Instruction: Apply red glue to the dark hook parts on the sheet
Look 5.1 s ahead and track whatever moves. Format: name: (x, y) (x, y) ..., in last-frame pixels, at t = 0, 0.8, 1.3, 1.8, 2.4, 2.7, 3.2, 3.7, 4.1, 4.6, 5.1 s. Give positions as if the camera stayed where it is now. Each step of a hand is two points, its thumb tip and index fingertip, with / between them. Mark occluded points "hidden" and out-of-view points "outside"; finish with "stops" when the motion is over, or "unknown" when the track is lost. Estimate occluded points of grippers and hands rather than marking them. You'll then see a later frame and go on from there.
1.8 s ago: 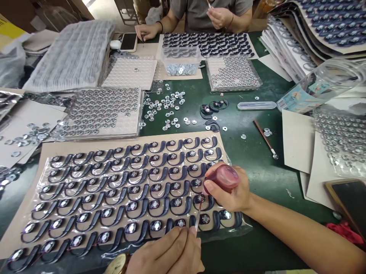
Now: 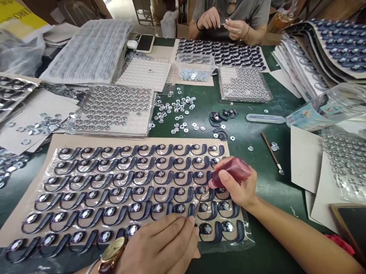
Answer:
red glue bottle: (230, 172) (223, 189) (223, 188) (232, 173) (226, 175) (225, 172) (228, 170) (229, 171) (229, 171) (236, 169) (224, 154)
thin metal applicator tool: (197, 209) (184, 222) (187, 221) (199, 209) (200, 208) (200, 207) (201, 208) (201, 207) (201, 204) (190, 200) (195, 184)
left hand: (192, 243)/(200, 232) (180, 258)/(186, 249) (184, 257)/(190, 247) (205, 261)/(202, 230) (205, 243)/(204, 232) (204, 242)/(204, 231) (204, 240)/(205, 230) (202, 238)/(204, 228) (198, 236)/(204, 227) (179, 212)/(193, 208) (193, 213)/(200, 204)
right hand: (218, 173)/(216, 171) (207, 198)/(208, 192) (208, 198)/(210, 191) (218, 176)/(217, 172) (210, 179)/(212, 175) (210, 177)/(211, 174) (214, 173)/(214, 172) (214, 172)/(214, 174) (215, 173)/(215, 174) (220, 172)/(219, 167) (212, 156)/(212, 155)

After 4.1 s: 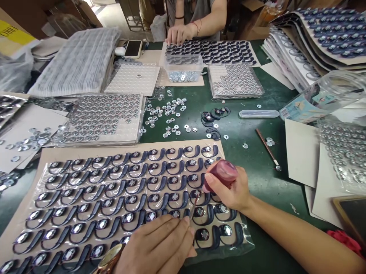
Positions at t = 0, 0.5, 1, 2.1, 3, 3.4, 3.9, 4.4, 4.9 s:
red glue bottle: (221, 174) (225, 172) (214, 156) (215, 156) (216, 158) (213, 161) (214, 138) (208, 143) (208, 144)
thin metal applicator tool: (192, 211) (179, 208) (186, 190) (188, 190) (185, 188) (177, 184) (176, 176) (184, 171) (185, 170)
left hand: (188, 248)/(196, 236) (168, 223)/(182, 217) (182, 223)/(191, 211) (184, 222)/(193, 211) (174, 214)/(189, 205) (170, 193)/(180, 191) (170, 197)/(181, 191) (177, 201)/(190, 191) (178, 202)/(191, 192)
right hand: (206, 177)/(207, 178) (210, 177)/(209, 171) (202, 159)/(202, 157) (201, 158)/(202, 160) (202, 160)/(203, 162) (197, 166)/(200, 164) (200, 143)/(202, 143) (197, 146)/(197, 145) (196, 147)/(196, 146)

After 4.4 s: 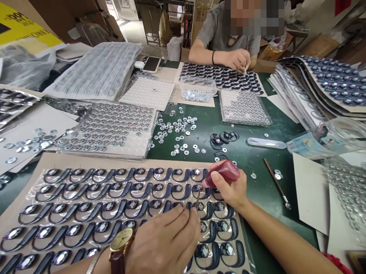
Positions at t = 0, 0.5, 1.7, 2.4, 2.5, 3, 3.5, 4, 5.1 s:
red glue bottle: (223, 173) (222, 172) (225, 170) (226, 171) (228, 172) (223, 174) (227, 154) (218, 158) (220, 156)
thin metal applicator tool: (197, 202) (198, 201) (198, 202) (198, 201) (198, 201) (192, 198) (192, 186) (195, 185) (195, 184)
left hand: (191, 242)/(203, 228) (193, 245)/(203, 229) (198, 244)/(204, 228) (194, 238)/(203, 223) (193, 234)/(202, 221) (184, 212)/(196, 210) (187, 211)/(197, 201) (193, 215)/(202, 203) (193, 213)/(201, 201)
right hand: (211, 173)/(211, 173) (209, 173)/(209, 172) (212, 170)/(212, 169) (213, 171)/(213, 175) (215, 170)/(214, 175) (210, 174)/(210, 177) (216, 152)/(215, 156) (206, 160)/(207, 158) (209, 155)/(209, 159)

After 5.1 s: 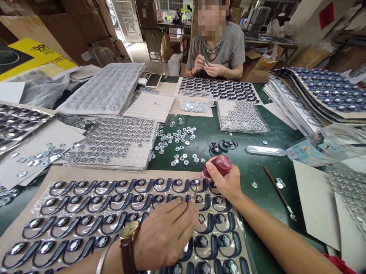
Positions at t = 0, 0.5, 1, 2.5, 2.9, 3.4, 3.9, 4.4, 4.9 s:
red glue bottle: (218, 166) (222, 166) (220, 167) (344, 117) outside (309, 249) (259, 268) outside outside
thin metal applicator tool: (195, 195) (193, 194) (188, 192) hidden hidden (202, 188) outside outside outside
red cloth: outside outside outside outside outside (256, 168) stops
left hand: (193, 226)/(201, 213) (191, 217)/(200, 210) (183, 204)/(194, 200) outside outside (200, 202)/(198, 194) outside unknown
right hand: (208, 165)/(209, 168) (211, 165)/(211, 169) (208, 167)/(208, 173) outside/(349, 111) outside (316, 224)/(285, 239) (265, 245)/(245, 268) outside outside

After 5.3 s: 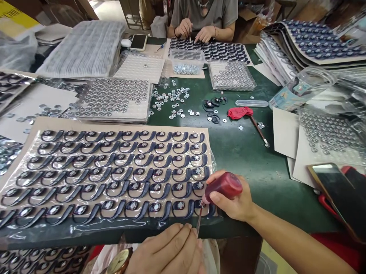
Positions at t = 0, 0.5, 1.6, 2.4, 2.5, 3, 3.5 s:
red glue bottle: (224, 186) (227, 187) (227, 181) (229, 181) (230, 181) (226, 185) (228, 168)
thin metal applicator tool: (198, 224) (198, 224) (198, 221) (198, 219) (197, 219) (189, 218) (186, 216)
left hand: (199, 251)/(201, 246) (196, 249)/(200, 243) (198, 253)/(200, 243) (193, 250)/(196, 238) (193, 247)/(197, 236) (181, 228)/(192, 224) (179, 223)/(190, 221)
right hand: (208, 195)/(209, 186) (211, 193)/(212, 185) (212, 186)/(213, 188) (213, 186)/(217, 191) (214, 186)/(217, 190) (210, 191)/(211, 187) (214, 180)/(212, 172)

